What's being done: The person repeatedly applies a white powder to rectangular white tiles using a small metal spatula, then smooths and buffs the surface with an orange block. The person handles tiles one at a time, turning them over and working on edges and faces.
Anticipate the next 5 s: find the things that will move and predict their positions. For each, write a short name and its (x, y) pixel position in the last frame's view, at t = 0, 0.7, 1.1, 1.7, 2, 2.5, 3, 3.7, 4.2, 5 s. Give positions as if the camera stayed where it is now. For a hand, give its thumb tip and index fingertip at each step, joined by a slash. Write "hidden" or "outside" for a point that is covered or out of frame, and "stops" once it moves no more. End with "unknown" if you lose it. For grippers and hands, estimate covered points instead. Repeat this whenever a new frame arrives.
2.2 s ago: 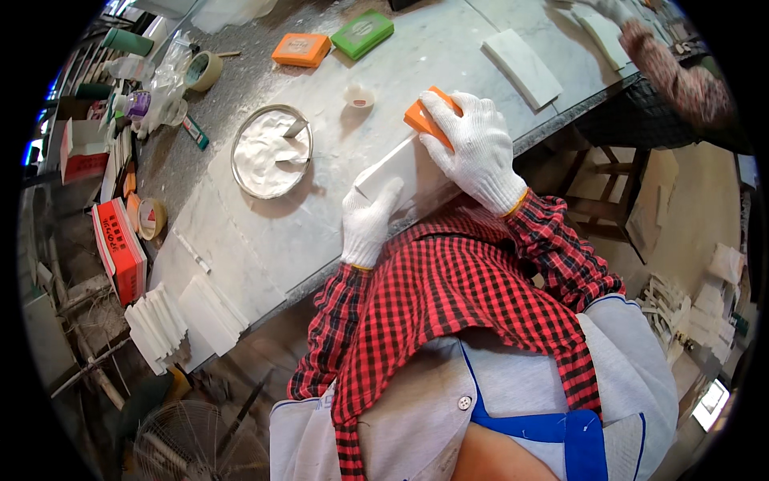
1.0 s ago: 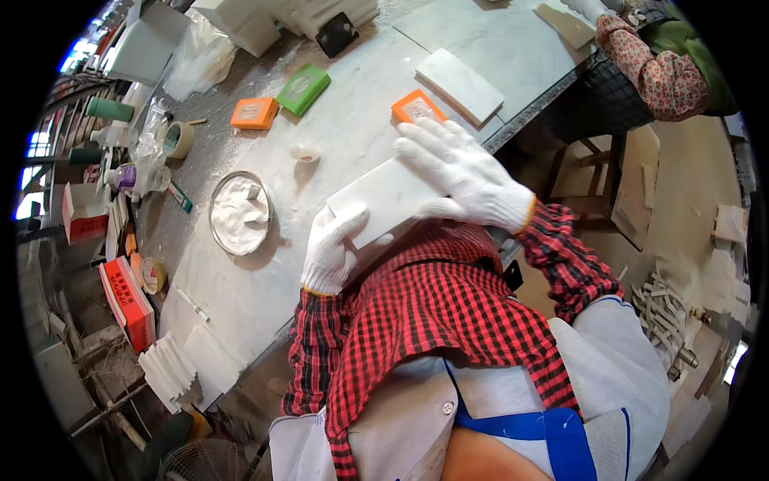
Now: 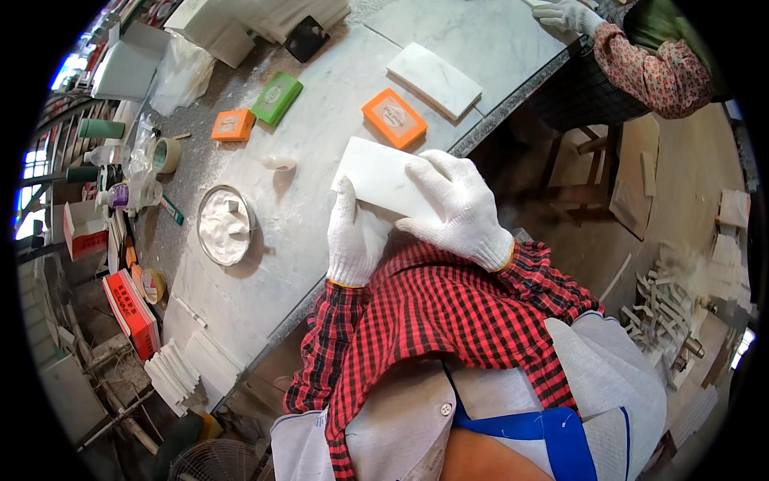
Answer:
white marble tile: (389, 179) (388, 204) (385, 194) (376, 188) (375, 192) (390, 207) (429, 184) (463, 176) (398, 187) (281, 269)
white marble tile: hidden hidden hidden (369, 129) (369, 129) (369, 129) (369, 129) (372, 167) (315, 265) (252, 300)
left hand: (333, 180)/(367, 158) (329, 171)/(363, 161) (328, 162)/(358, 156) (308, 214)/(333, 184) (336, 210)/(338, 186) (307, 210)/(353, 193) (367, 187)/(332, 159) (365, 195)/(350, 144) (301, 284)/(298, 246) (282, 318)/(251, 277)
right hand: (408, 223)/(414, 162) (401, 208)/(389, 184) (431, 218)/(422, 178) (428, 149)/(409, 143) (430, 165)/(412, 163) (429, 191)/(415, 187) (468, 186)/(456, 176) (506, 183)/(488, 174) (437, 191)/(422, 181) (309, 282)/(300, 263)

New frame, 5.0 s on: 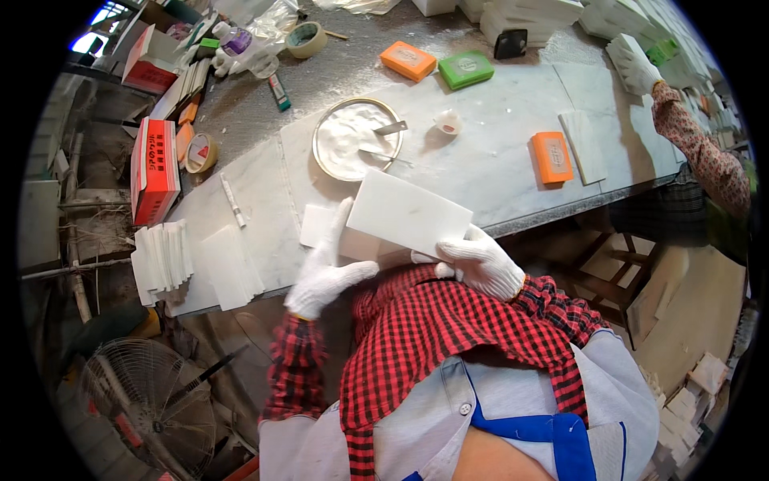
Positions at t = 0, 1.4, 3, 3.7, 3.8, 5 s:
white marble tile: (408, 215) (368, 221) (373, 221) (358, 222) (357, 224) (368, 218)
small translucent glue bottle: (447, 123) (447, 123) (447, 123) (447, 123) (447, 123) (449, 161)
left hand: (374, 262)/(350, 205) (348, 193)/(358, 189) (357, 196)/(362, 188) (338, 191)/(345, 194) (337, 190)/(347, 193) (349, 190)/(360, 186)
right hand: (443, 242)/(421, 220) (411, 147)/(407, 146) (409, 159)/(401, 152) (415, 173)/(419, 163) (430, 175)/(432, 164) (449, 166)/(444, 157)

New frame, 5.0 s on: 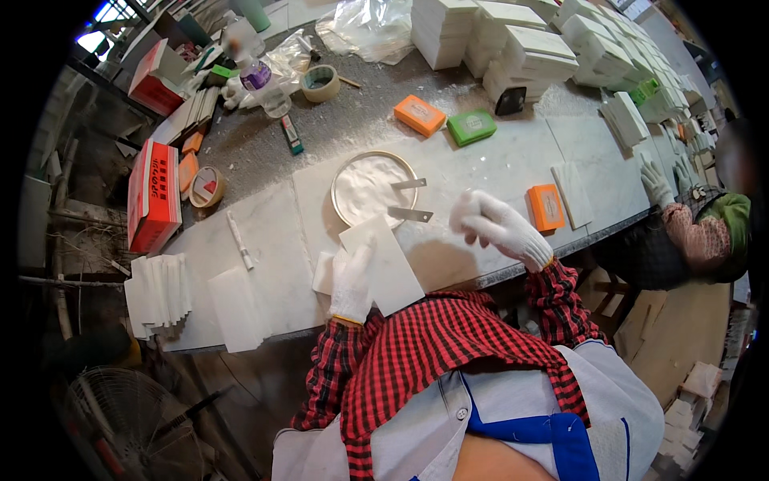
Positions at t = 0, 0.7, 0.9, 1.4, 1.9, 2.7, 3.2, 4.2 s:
white marble tile: (383, 265) (392, 279) (392, 283) (392, 282) (388, 282) (365, 279) (359, 268) (409, 282)
small metal spatula: (410, 214) (410, 214) (410, 214) (410, 214) (410, 214) (410, 214) (411, 207) (479, 239)
small translucent glue bottle: (463, 214) (437, 248) (435, 249) (434, 248) (450, 248) (472, 192) stops
left hand: (367, 237)/(375, 233) (381, 248)/(386, 239) (381, 252)/(387, 243) (381, 253)/(386, 246) (374, 251)/(380, 245) (349, 248)/(352, 237) (348, 237)/(351, 226) (422, 261)/(419, 247)
right hand: (462, 219)/(456, 210) (442, 237)/(432, 243) (439, 239)/(431, 247) (437, 240)/(424, 243) (458, 244)/(445, 243) (469, 222)/(485, 204) (425, 204)/(416, 202) (489, 240)/(486, 230)

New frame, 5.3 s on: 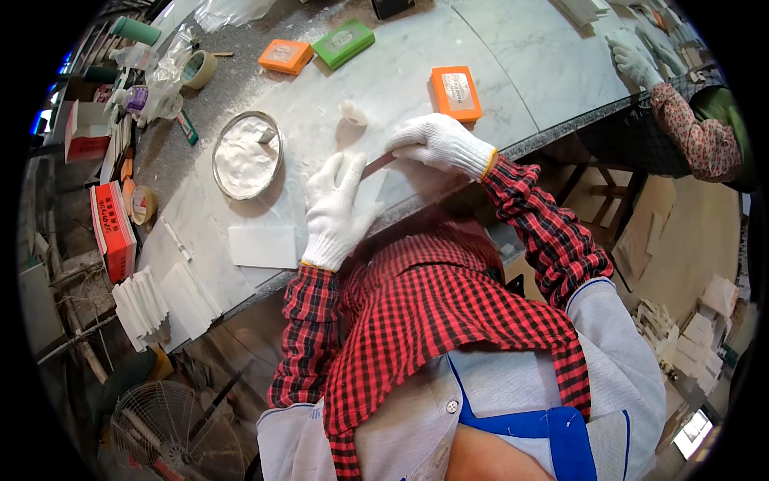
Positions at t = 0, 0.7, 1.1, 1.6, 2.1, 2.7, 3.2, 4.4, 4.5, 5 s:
white marble tile: (358, 196) (363, 198) (353, 194) (362, 200) (360, 200) (351, 204) (372, 193) (326, 239) (312, 249) (315, 236)
small metal spatula: (380, 162) (382, 170) (388, 194) (381, 165) (385, 175) (446, 153) (403, 167) (313, 170) (281, 163) (262, 172)
left hand: (377, 207)/(360, 157) (376, 206)/(362, 162) (373, 202)/(338, 155) (384, 212)/(356, 162) (380, 205)/(362, 164) (400, 218)/(383, 177) (383, 212)/(364, 165) (338, 243)/(293, 183) (321, 247)/(282, 195) (335, 242)/(294, 181)
right hand: (399, 154)/(390, 147) (401, 172)/(397, 166) (408, 207)/(405, 196) (406, 156)/(396, 148) (405, 178)/(401, 170) (461, 173)/(456, 170) (431, 183)/(421, 170) (344, 166)/(332, 156) (304, 157)/(294, 153) (372, 135)/(375, 118)

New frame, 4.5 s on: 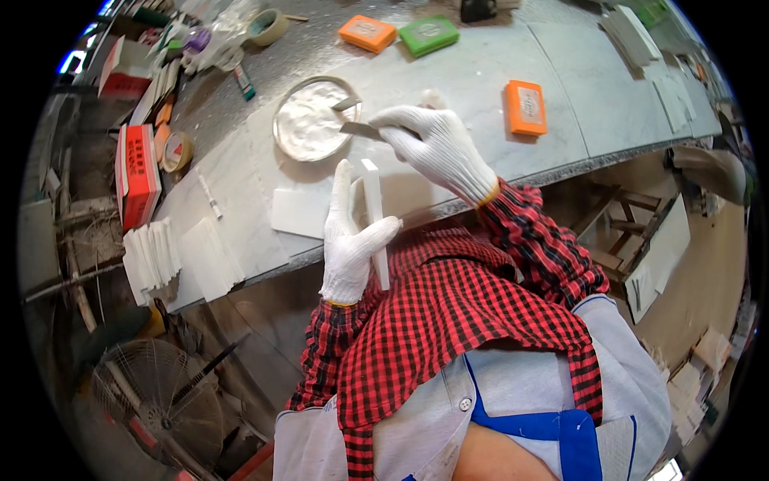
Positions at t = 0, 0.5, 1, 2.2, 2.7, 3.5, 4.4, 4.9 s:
white marble tile: (376, 224) (380, 212) (490, 193) (505, 197) stops
orange sanding block: (525, 107) (525, 107) (560, 148) (517, 220) (535, 210) (528, 231) (515, 233) (527, 230)
small metal spatula: (364, 131) (336, 136) hidden hidden hidden hidden hidden hidden
left hand: (392, 223)/(350, 164) (402, 221)/(365, 153) (491, 201)/(510, 148) (488, 208)/(521, 167) (487, 210)/(523, 167) (475, 190)/(526, 182) (480, 207)/(529, 183) (484, 208)/(531, 185)
right hand: (388, 130)/(375, 124) (455, 126)/(457, 112) (555, 155)/(575, 130) (540, 218)/(542, 213) (551, 209)/(553, 209) (545, 220)/(539, 205) (523, 219)/(532, 210) (529, 225)/(546, 213)

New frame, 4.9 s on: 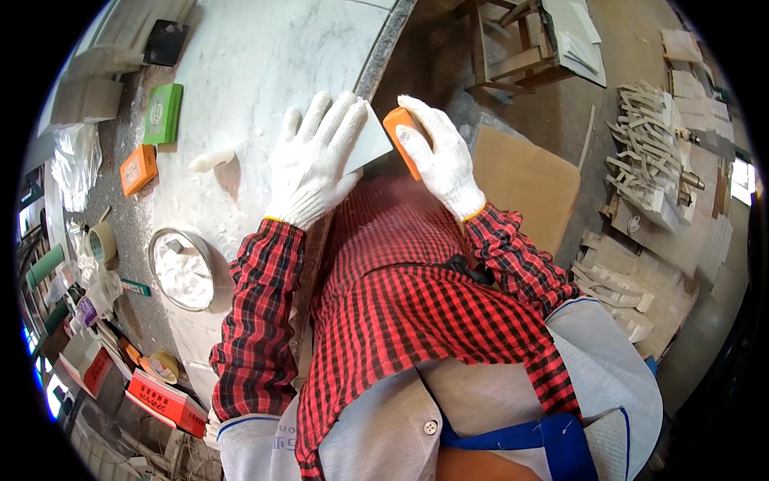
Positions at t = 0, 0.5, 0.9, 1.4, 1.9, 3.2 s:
white marble tile: (359, 144) (357, 151) (361, 129) (351, 139) (353, 142) (321, 120)
orange sanding block: (406, 142) (397, 142) (411, 139) (378, 152) (429, 101) (312, 41)
left hand: (354, 167)/(361, 105) (351, 172)/(359, 107) (370, 152)/(344, 91) (352, 175)/(346, 114) (353, 182)/(348, 115) (345, 156)/(278, 117)
right hand: (403, 136)/(408, 106) (386, 133)/(395, 102) (423, 117)/(419, 104) (379, 132)/(405, 113) (427, 84)/(448, 81) (367, 113)/(362, 60)

